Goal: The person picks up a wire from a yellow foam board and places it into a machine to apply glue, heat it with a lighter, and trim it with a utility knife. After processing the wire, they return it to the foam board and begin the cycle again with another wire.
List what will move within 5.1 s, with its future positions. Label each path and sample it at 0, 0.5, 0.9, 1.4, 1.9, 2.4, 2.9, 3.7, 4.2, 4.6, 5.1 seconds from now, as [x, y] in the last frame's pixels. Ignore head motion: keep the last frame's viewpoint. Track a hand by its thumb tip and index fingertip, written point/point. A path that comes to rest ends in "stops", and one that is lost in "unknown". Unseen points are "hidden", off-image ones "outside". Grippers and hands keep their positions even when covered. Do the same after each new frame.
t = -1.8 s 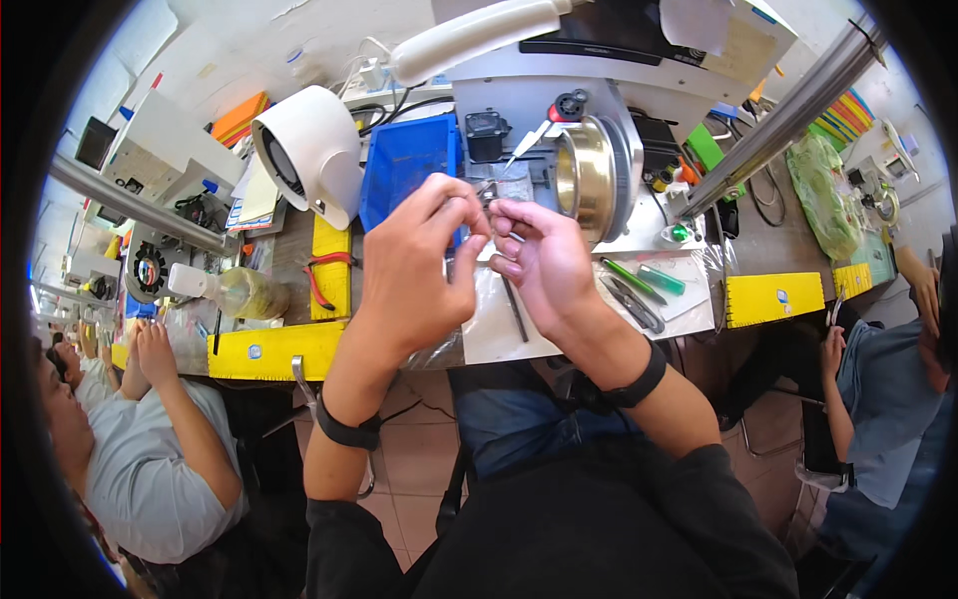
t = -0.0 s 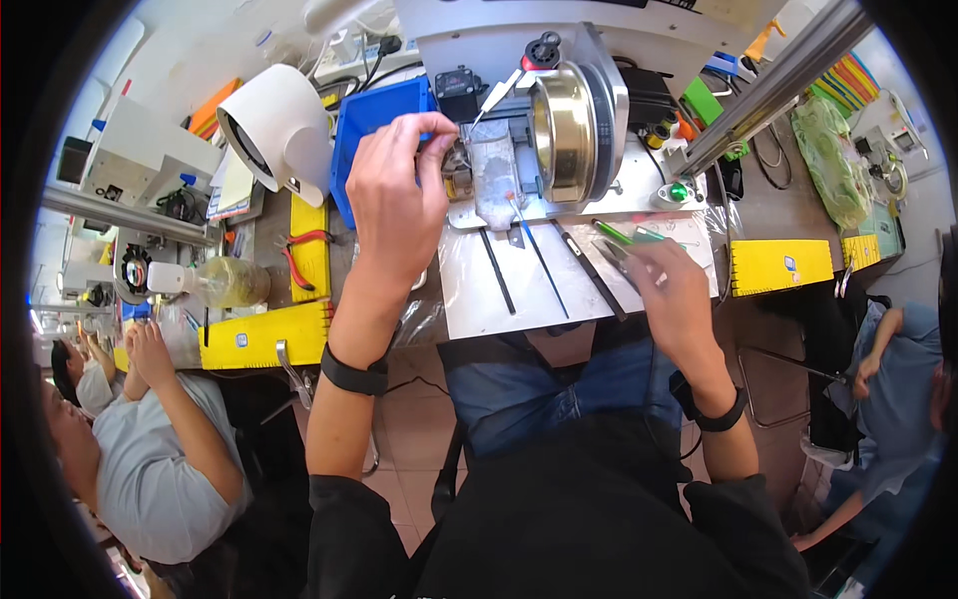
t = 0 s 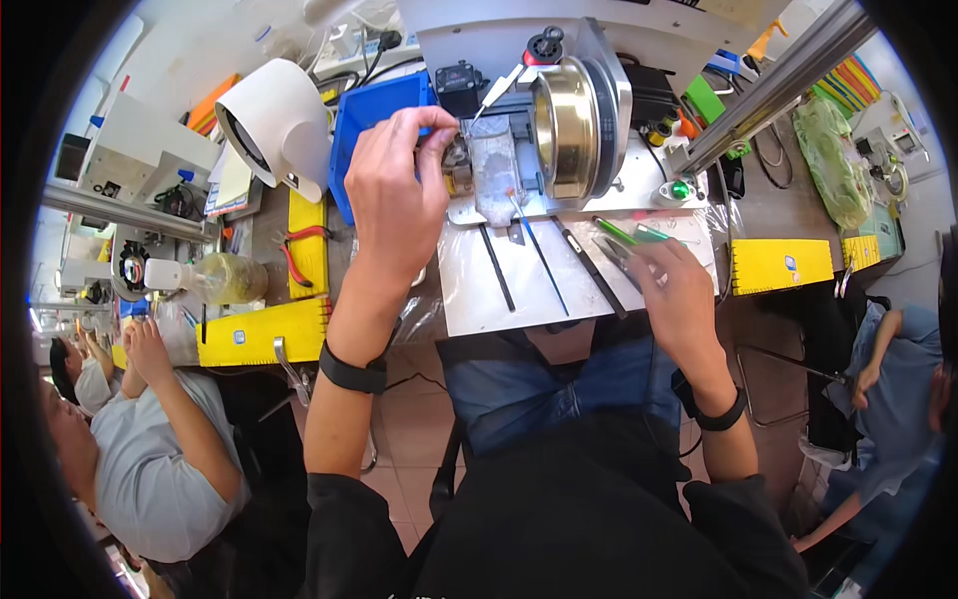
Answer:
black thread snips: [615, 259] [621, 271] [615, 263] [436, 234] [451, 186] [460, 185] [472, 266] [586, 268] [571, 243] [589, 254] [609, 267]
left hand: [444, 133]/[445, 126] [446, 122]/[445, 118] [446, 125]/[445, 120] [445, 120]/[442, 117] [442, 113]/[445, 111] [452, 112]/[452, 112] [381, 85]/[381, 79] [376, 151]/[376, 143] [463, 168]/[458, 131] [461, 175]/[462, 128] [396, 193]/[395, 177]
right hand: [635, 265]/[635, 259] [634, 277]/[645, 260] [643, 268]/[652, 258] [560, 256]/[536, 206] [490, 168]/[487, 135] [484, 165]/[482, 136] [498, 276]/[496, 232] [585, 273]/[585, 251] [554, 280]/[550, 256] [541, 280]/[537, 254] [529, 289]/[522, 264]

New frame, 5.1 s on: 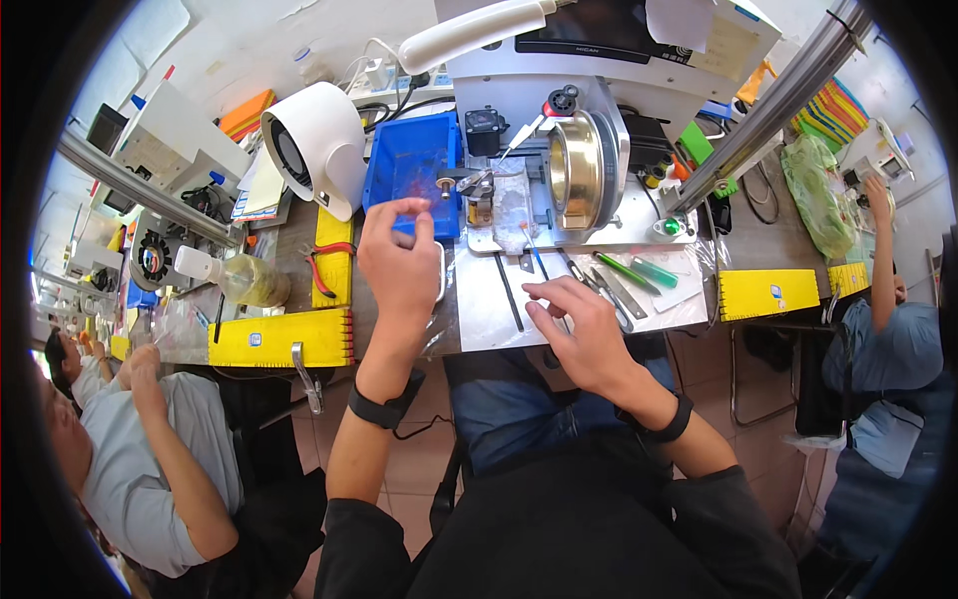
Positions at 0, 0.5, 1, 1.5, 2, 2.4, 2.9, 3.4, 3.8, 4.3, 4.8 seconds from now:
left hand: [424, 219]/[424, 205] [484, 209]/[468, 213] [486, 211]/[468, 209] [482, 207]/[468, 207] [486, 201]/[476, 207] [469, 190]/[456, 170] [490, 170]/[479, 124] [486, 170]/[493, 138] [504, 206]/[513, 176] [497, 242]/[489, 223] [491, 242]/[474, 227]
right hand: [537, 309]/[531, 288] [508, 184]/[499, 190] [507, 212]/[507, 204] [506, 179]/[499, 180] [506, 169]/[502, 172] [515, 169]/[507, 174] [515, 170]/[504, 173] [578, 220]/[590, 174] [632, 84]/[612, 69] [825, 127]/[831, 124] [782, 98]/[793, 107]

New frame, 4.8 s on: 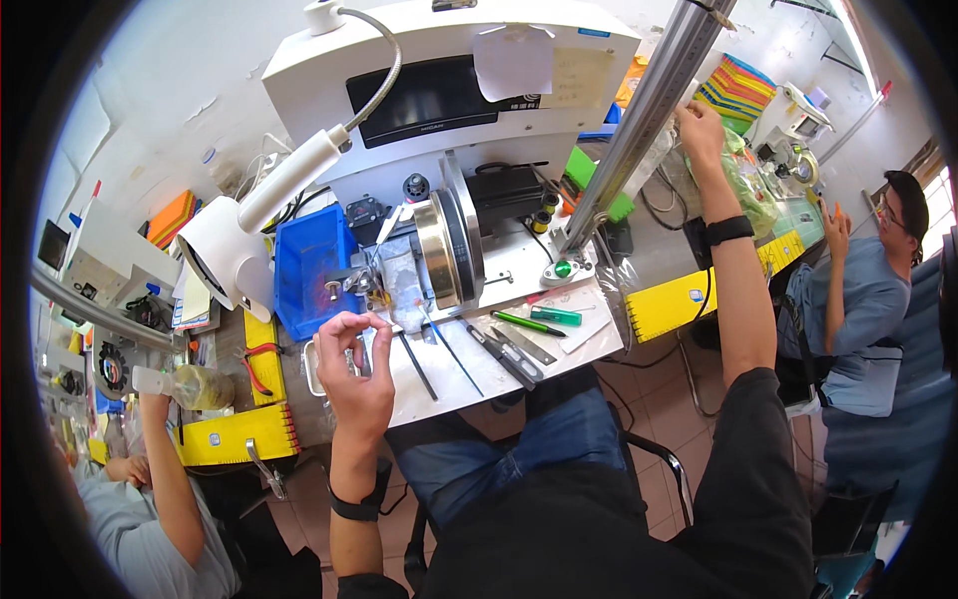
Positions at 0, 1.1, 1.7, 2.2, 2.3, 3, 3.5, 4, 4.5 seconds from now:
white glue bottle with blue needle tip: hidden [471, 316] [474, 312] [474, 310] [473, 311] [480, 308] [478, 308] [481, 307] [453, 394]
right hand: [663, 101]/[678, 105] [522, 305]/[488, 294] [528, 303]/[490, 291] [520, 298]/[487, 291] [519, 298]/[487, 291] [529, 286]/[493, 284] [526, 288]/[493, 286] [530, 288]/[497, 284] [469, 414]/[470, 386]

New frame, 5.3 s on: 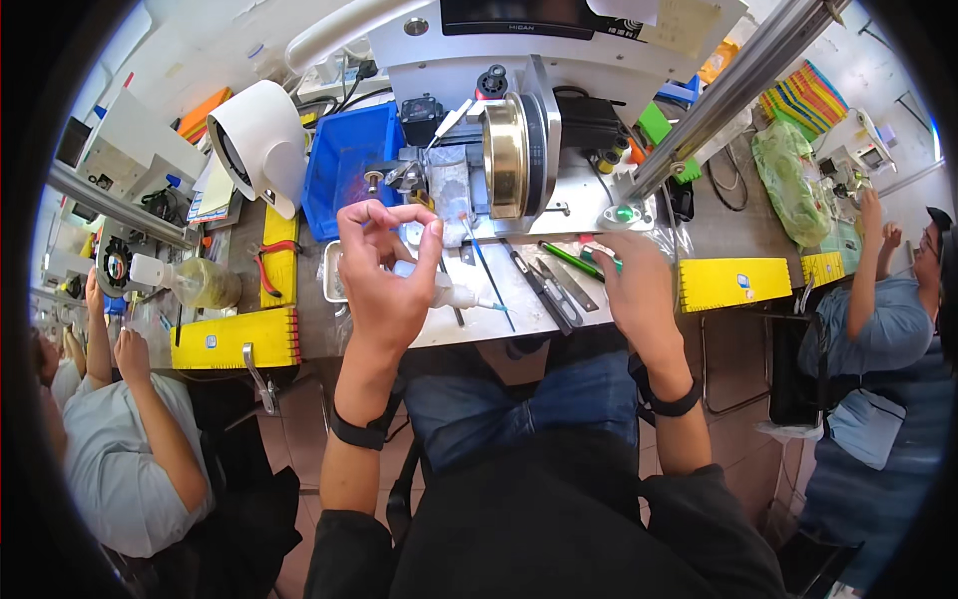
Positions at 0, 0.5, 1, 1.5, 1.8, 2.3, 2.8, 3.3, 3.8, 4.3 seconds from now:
green lighter: [605, 259] [626, 285] [530, 342] stops
right hand: [597, 256]/[599, 242] [624, 270]/[612, 263] [534, 311]/[534, 361] stops

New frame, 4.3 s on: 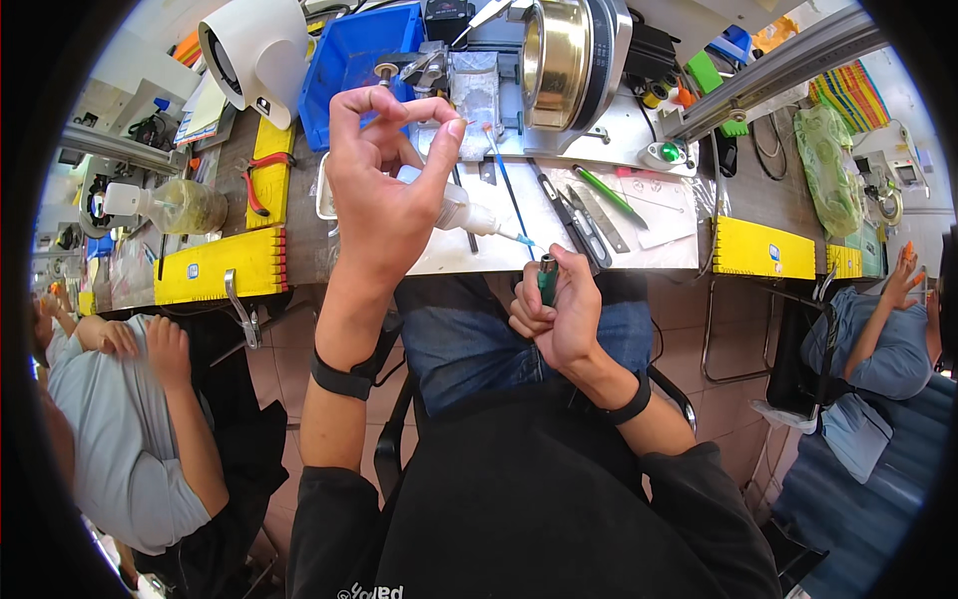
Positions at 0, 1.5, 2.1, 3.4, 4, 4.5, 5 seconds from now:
white glue bottle with blue needle tip: [449, 207] [449, 207] [449, 207] [629, 118] [624, 136] stops
green lighter: [548, 282] [544, 283] [645, 204] [639, 193] stops
left hand: [457, 129]/[398, 109] [454, 131]/[398, 114] [457, 140]/[407, 131] [458, 147]/[403, 135] stops
right hand: [558, 246]/[547, 304] [552, 250]/[543, 304] [627, 186]/[638, 187] [731, 139]/[628, 98] [690, 123]/[633, 114] stops

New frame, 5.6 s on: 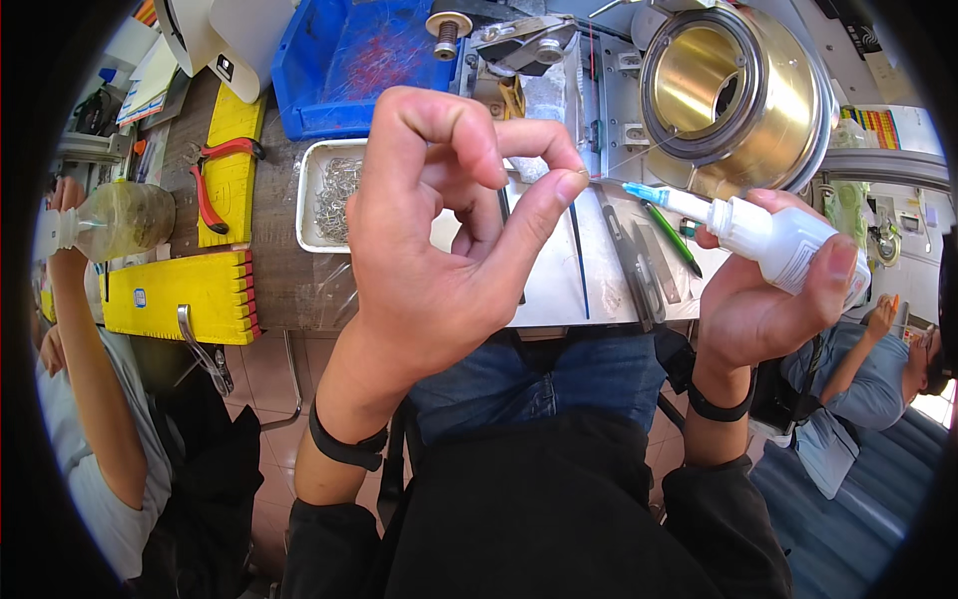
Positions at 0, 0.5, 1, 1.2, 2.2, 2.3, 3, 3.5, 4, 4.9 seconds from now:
white glue bottle with blue needle tip: [786, 246] [786, 251] [787, 253] [790, 263] [921, 177] [900, 146] hidden hidden hidden hidden
black utility knife: [629, 270] [629, 270] [629, 270] [629, 270] [629, 270] [629, 270] [629, 270] [615, 253] [723, 335] [756, 317]
tiny wire-wound ring: [587, 177] [586, 177] [584, 176] [579, 170] [537, 169] [533, 171] [565, 172] [579, 175] stops
left hand: [551, 187]/[480, 160] [555, 191]/[477, 161] [554, 187]/[474, 151] [556, 182]/[472, 147] [514, 169]/[440, 151] [509, 172]/[433, 155] [544, 173]/[467, 158] [553, 172]/[476, 157] [556, 177]/[482, 157] [546, 181]/[481, 169]
right hand: [847, 257]/[767, 194] [845, 265]/[767, 200] [844, 268]/[772, 199] [847, 273]/[776, 215] [922, 160]/[903, 168] [895, 124]/[885, 145] [782, 259]/[779, 247] [642, 299]/[619, 272] [759, 340]/[744, 321] [739, 323]/[757, 260]

